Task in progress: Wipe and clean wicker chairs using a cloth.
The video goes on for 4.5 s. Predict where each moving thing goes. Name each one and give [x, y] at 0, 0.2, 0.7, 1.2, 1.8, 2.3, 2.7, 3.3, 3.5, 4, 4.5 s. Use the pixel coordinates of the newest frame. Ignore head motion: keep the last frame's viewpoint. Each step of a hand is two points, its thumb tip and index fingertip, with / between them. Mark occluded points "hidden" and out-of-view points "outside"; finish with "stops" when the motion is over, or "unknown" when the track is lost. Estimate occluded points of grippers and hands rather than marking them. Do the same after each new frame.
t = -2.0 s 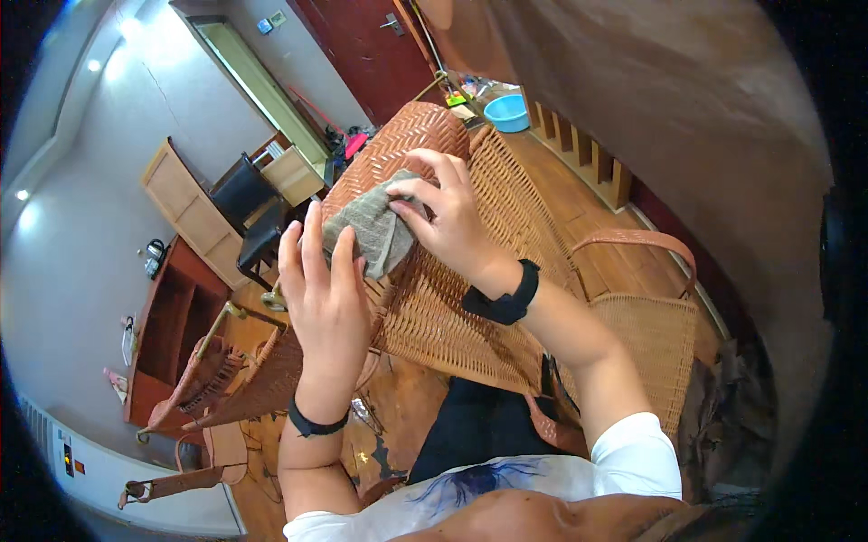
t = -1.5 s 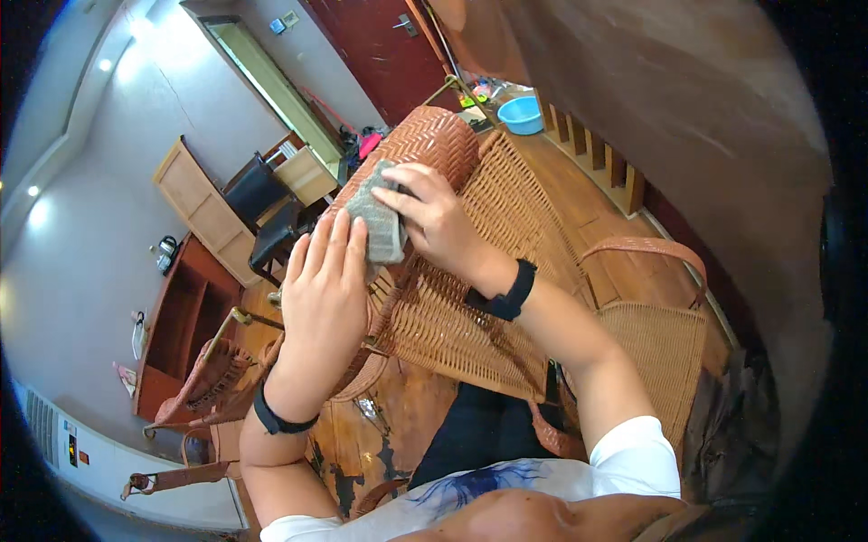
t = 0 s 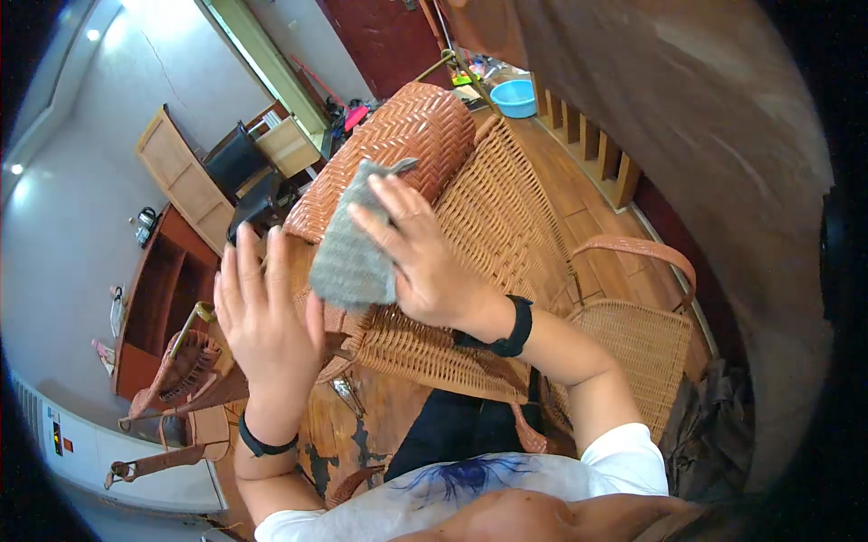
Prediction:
grey-green cloth: [354, 244] [357, 224] [393, 158] [412, 143] [407, 228] [429, 262] [411, 318] [491, 348] [458, 337] [461, 331] [430, 298]
left hand: [300, 292]/[275, 230] [293, 289]/[269, 243] [302, 284]/[275, 246] [307, 287]/[276, 248] [301, 295]/[269, 254] [325, 305]/[306, 261] [416, 375]/[411, 348] [481, 392]/[488, 372] [442, 379]/[453, 359] [457, 377]/[456, 364] [411, 342]/[412, 325]
right hand: [390, 257]/[356, 208] [394, 220]/[360, 181] [424, 159]/[397, 125] [441, 147]/[416, 115] [441, 245]/[405, 197] [457, 278]/[429, 244] [430, 344]/[406, 319] [497, 364]/[482, 346] [468, 354]/[461, 335] [475, 353]/[461, 342] [447, 318]/[434, 306]

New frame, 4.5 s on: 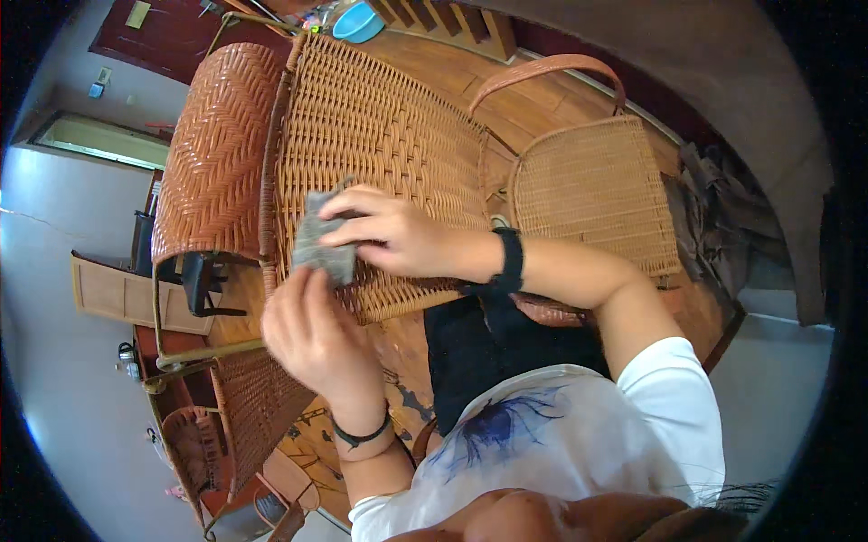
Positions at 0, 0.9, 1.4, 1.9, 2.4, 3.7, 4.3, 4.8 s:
grey-green cloth: [321, 238] [288, 227] [404, 199] [316, 193] [370, 177] [345, 163] [343, 72] [324, 70]
left hand: [329, 293]/[315, 277] [308, 283]/[295, 263] [425, 241]/[418, 228] [337, 245]/[323, 221] [381, 235]/[379, 208] [425, 251]/[380, 219] [439, 256]/[391, 220] [441, 255]/[395, 223]
right hand: [359, 247]/[332, 244] [321, 234]/[294, 229] [418, 204]/[405, 197] [342, 202]/[320, 195] [389, 186]/[372, 175] [368, 167]/[345, 155] [354, 86]/[342, 56] [337, 86]/[322, 53]

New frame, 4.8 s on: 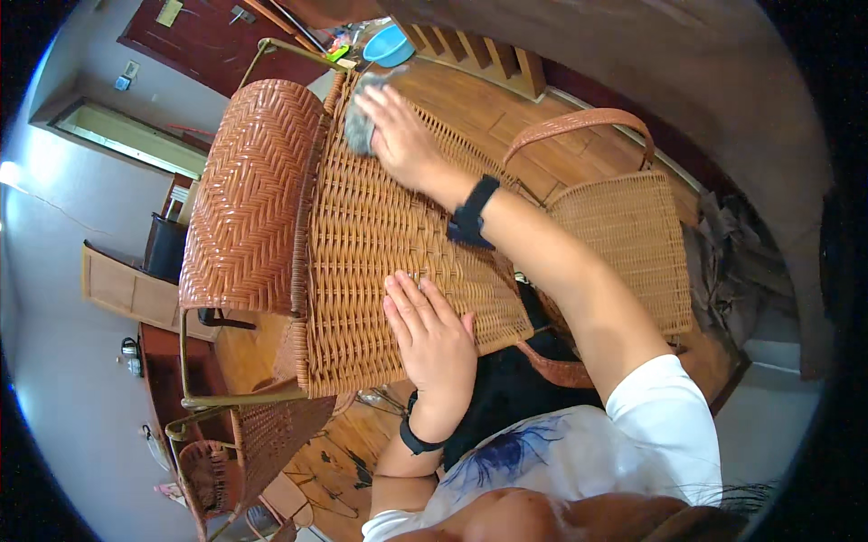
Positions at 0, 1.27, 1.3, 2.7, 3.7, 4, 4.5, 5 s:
grey-green cloth: [361, 115] [417, 175] [416, 183] [467, 305] [491, 288] [407, 273] [480, 261] [469, 236]
left hand: [466, 315]/[424, 282] [477, 325]/[439, 288] [477, 325]/[439, 289] [472, 354]/[469, 338] [503, 322]/[502, 314] [422, 321]/[422, 308] [492, 299]/[490, 283] [491, 280]/[477, 258]
right hand: [373, 133]/[360, 96] [434, 203]/[416, 164] [433, 208]/[415, 169] [487, 332]/[459, 300] [503, 314]/[486, 297] [427, 308]/[406, 290] [489, 296]/[476, 275] [478, 271]/[468, 247]

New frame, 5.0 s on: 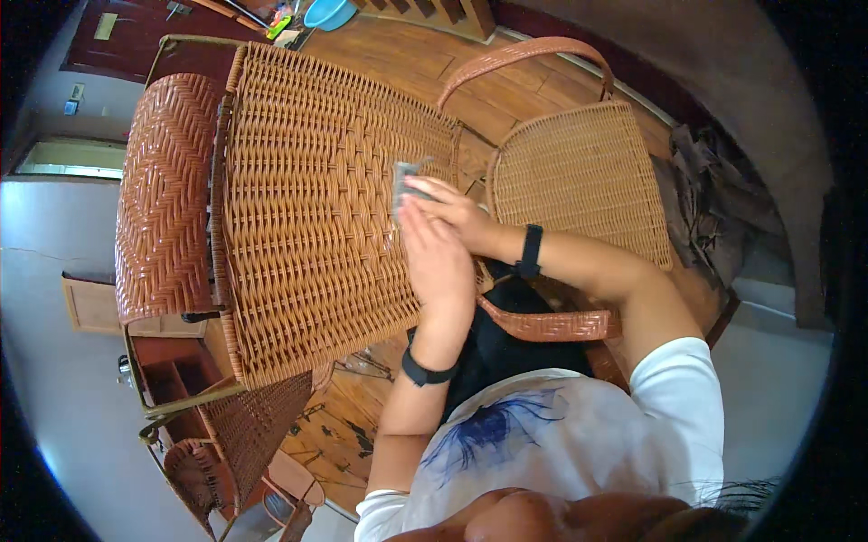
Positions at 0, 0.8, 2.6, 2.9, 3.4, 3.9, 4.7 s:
grey-green cloth: [408, 187] [422, 168] [445, 228] [430, 155] [450, 267] [465, 276] [591, 221]
left hand: [438, 231]/[421, 210] [449, 220]/[434, 195] [495, 300]/[485, 279] [485, 312]/[478, 292] [472, 312]/[468, 306] [476, 315]/[472, 309] [466, 322]/[451, 302]
right hand: [424, 222]/[409, 199] [432, 196]/[419, 173] [468, 246]/[435, 227] [452, 177]/[424, 148] [469, 274]/[443, 267] [480, 292]/[460, 277] [603, 224]/[586, 212]

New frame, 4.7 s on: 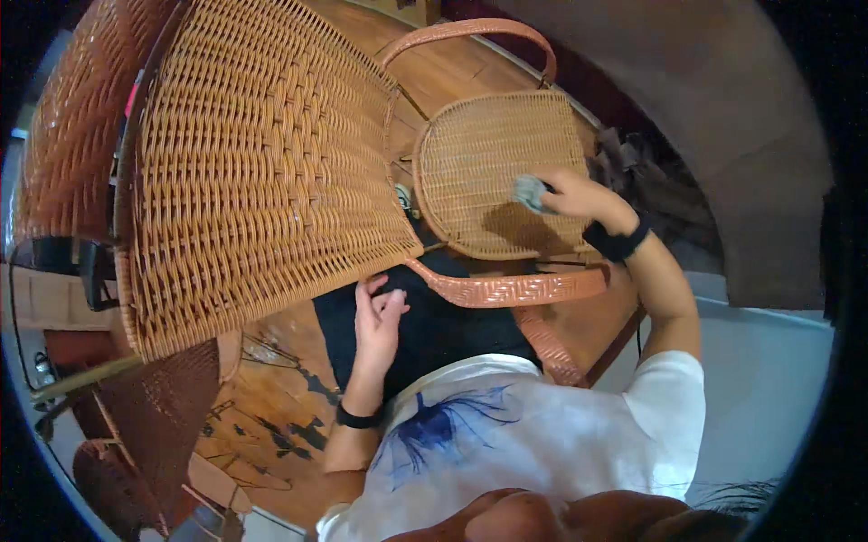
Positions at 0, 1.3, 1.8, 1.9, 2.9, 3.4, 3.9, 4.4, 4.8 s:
grey-green cloth: [530, 194] [487, 248] [490, 249] [488, 248] [441, 231] [451, 230] [449, 224] [436, 215] [430, 217]
tan wicker armchair with headrest: [347, 165] [389, 95] [374, 140] [373, 138] [350, 111] stops
left hand: [396, 292]/[378, 271] [327, 153]/[297, 151] [458, 243]/[452, 249] [457, 242]/[451, 248] [424, 242]/[426, 237] [450, 237]/[443, 223] [436, 244]/[422, 226] [416, 231]/[406, 212] [342, 253]/[332, 246]
right hand: [543, 197]/[525, 185] [488, 260]/[477, 255] [492, 259]/[479, 248] [491, 259]/[478, 247] [455, 214]/[453, 207] [461, 207]/[456, 202] [464, 201]/[459, 192] [451, 193]/[452, 185] [454, 223]/[441, 203]

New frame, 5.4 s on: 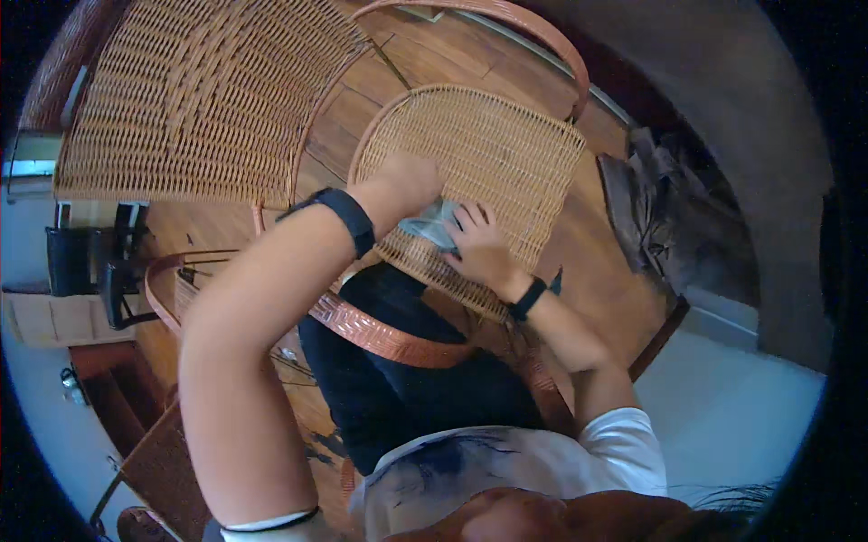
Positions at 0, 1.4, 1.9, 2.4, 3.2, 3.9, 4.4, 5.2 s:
grey-green cloth: [434, 225] [402, 247] [446, 277] [473, 278] [435, 249] [416, 220] [386, 195] [431, 205]
left hand: [418, 198]/[423, 186] [383, 244]/[382, 243] [427, 272]/[426, 269] [452, 280]/[457, 278] [418, 251]/[419, 248] [395, 227]/[402, 221] [370, 201]/[373, 196] [409, 205]/[412, 201]
right hand: [450, 251]/[448, 222] [409, 272]/[412, 262] [452, 305]/[452, 286] [487, 308]/[484, 293] [444, 275]/[447, 259] [432, 252]/[431, 237] [397, 220]/[397, 201] [435, 230]/[436, 215]

